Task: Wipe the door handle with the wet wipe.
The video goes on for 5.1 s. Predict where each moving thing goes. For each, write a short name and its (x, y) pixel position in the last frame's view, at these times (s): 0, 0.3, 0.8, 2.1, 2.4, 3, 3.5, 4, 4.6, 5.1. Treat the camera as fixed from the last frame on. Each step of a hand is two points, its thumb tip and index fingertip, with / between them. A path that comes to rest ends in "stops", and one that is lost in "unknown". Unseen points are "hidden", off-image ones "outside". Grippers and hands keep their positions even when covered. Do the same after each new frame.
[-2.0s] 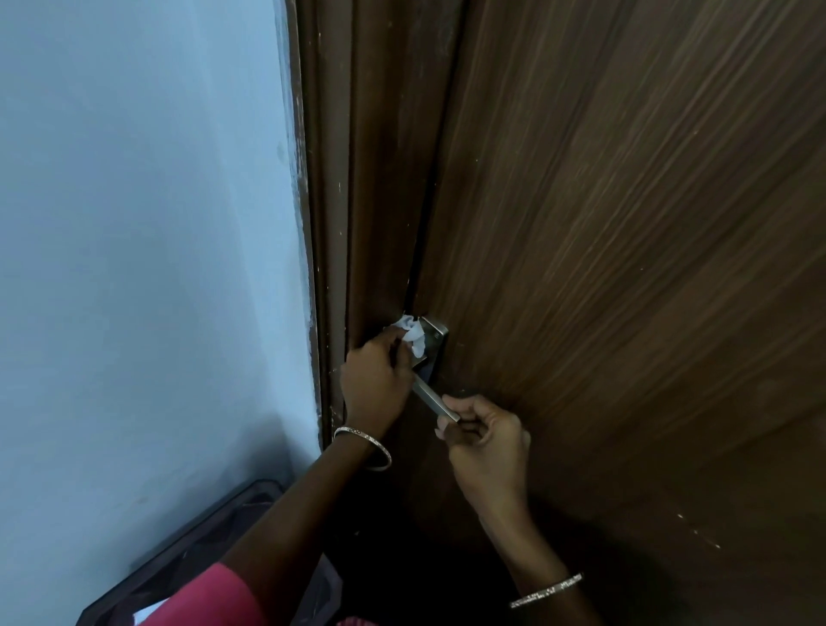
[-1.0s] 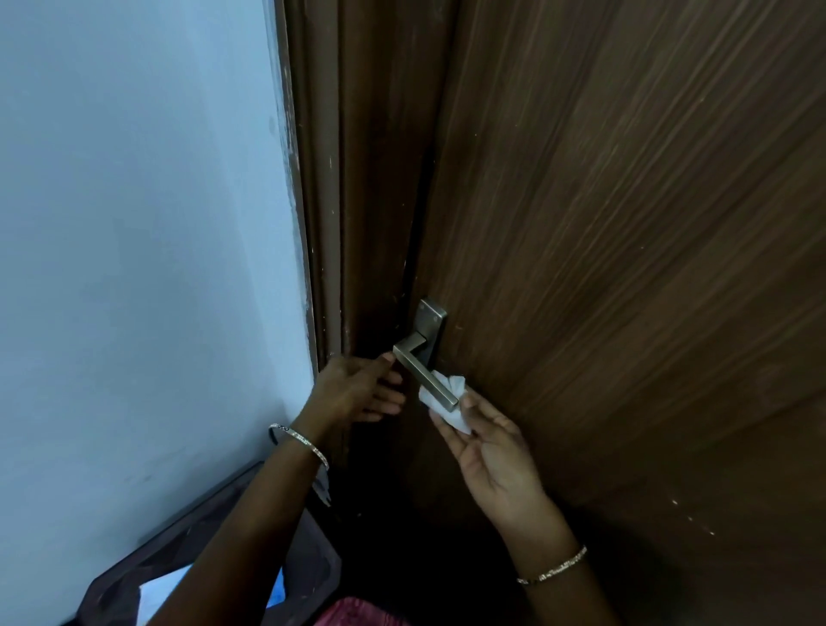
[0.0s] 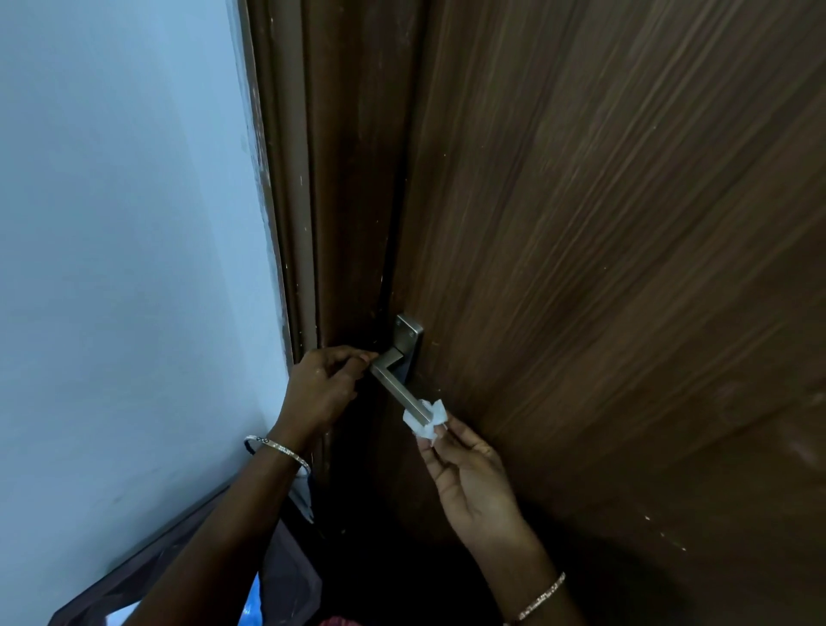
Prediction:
white wet wipe: (425, 418) (420, 402) (392, 376) (401, 390) (430, 422) (395, 416) (397, 372) (398, 362) (389, 370) (403, 398)
left hand: (364, 353)/(381, 352) (366, 355)/(380, 352) (350, 368)/(379, 353) (359, 367)/(378, 354) (397, 374)/(376, 370) (407, 383)/(375, 370) (407, 383)/(376, 367) (403, 388)/(376, 370) (398, 391)/(378, 369) (369, 403)/(383, 360)
right hand: (429, 434)/(428, 414) (432, 403)/(413, 378) (396, 406)/(379, 379) (407, 422)/(388, 387) (436, 429)/(429, 400) (397, 415)/(387, 406) (399, 379)/(391, 382) (387, 365)/(397, 358) (414, 389)/(395, 367) (432, 420)/(410, 394)

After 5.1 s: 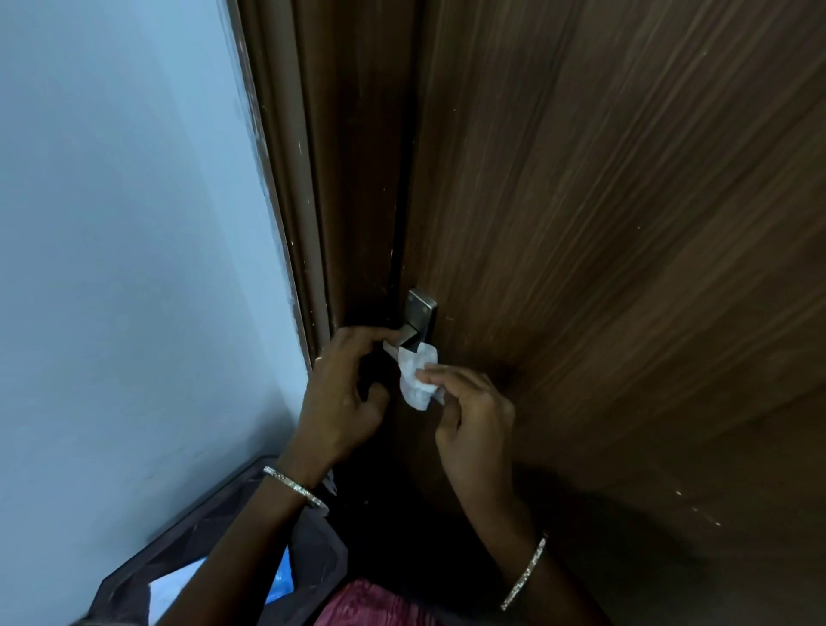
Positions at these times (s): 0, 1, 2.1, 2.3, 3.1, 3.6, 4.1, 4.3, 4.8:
white wet wipe: (418, 376) (426, 295) (397, 327) (391, 331) (390, 332) (391, 332) (389, 330) (393, 319) (402, 313)
left hand: (384, 381)/(396, 338) (432, 304)/(418, 287) (379, 322)/(396, 351) (386, 351)/(400, 345) (395, 359)/(399, 349) (395, 365)/(399, 353) (388, 357)/(393, 345) (376, 339)/(383, 323) (390, 332)/(400, 313)
right hand: (449, 396)/(425, 371) (442, 401)/(438, 380) stops

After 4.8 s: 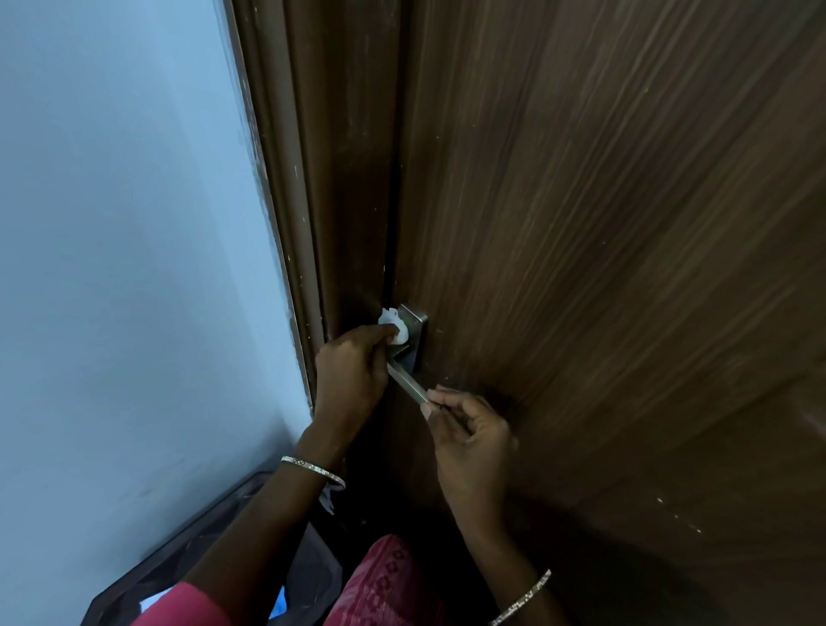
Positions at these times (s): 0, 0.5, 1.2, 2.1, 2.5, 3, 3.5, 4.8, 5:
white wet wipe: (395, 325) (409, 323) (427, 349) (412, 365) (415, 367) (417, 362) (430, 323) (446, 429) (438, 431)
left hand: (383, 344)/(393, 326) (406, 335)/(407, 322) (420, 354)/(424, 350) (393, 348)/(395, 345) (391, 350)/(394, 348) (390, 348)/(393, 346) (389, 346)/(393, 343) (378, 364)/(381, 353) (402, 411)/(407, 402)
right hand: (429, 412)/(429, 395) (429, 411)/(429, 396) (429, 402)/(444, 356) (418, 361)/(406, 365) (436, 378)/(417, 371) (418, 373)/(412, 372) (444, 338)/(446, 324) (450, 428)/(448, 393) (450, 436)/(447, 415)

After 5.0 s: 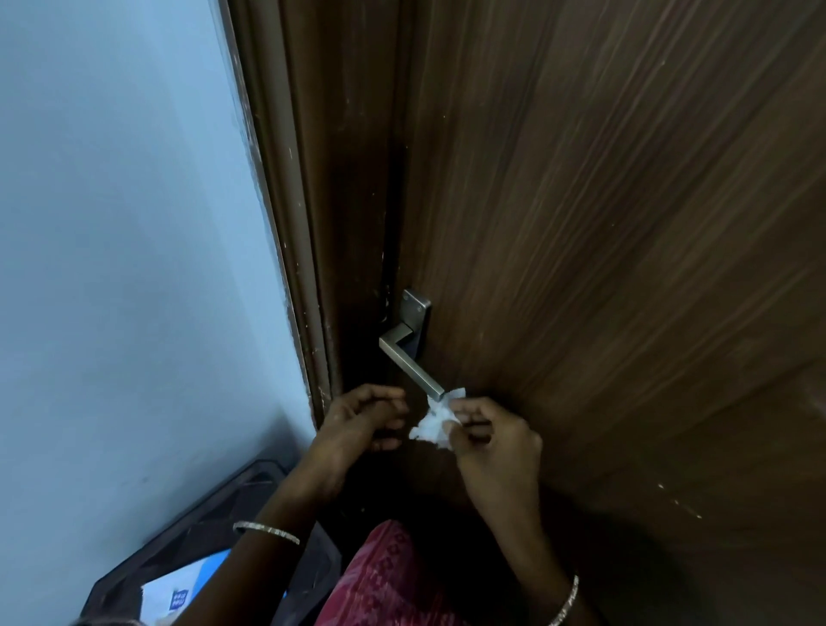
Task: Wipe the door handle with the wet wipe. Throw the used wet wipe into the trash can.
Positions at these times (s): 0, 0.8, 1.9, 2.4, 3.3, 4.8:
white wet wipe: (436, 421) (377, 346) (412, 344) (459, 394) (435, 419) outside
left hand: (401, 401)/(406, 392) (377, 345)/(377, 336) (402, 385)/(412, 354) (461, 433)/(468, 395) (362, 403)/(366, 371) outside
right hand: (449, 426)/(446, 405) (444, 435)/(445, 405) (454, 422)/(436, 390) (458, 409)/(433, 396) (435, 405)/(428, 400) outside

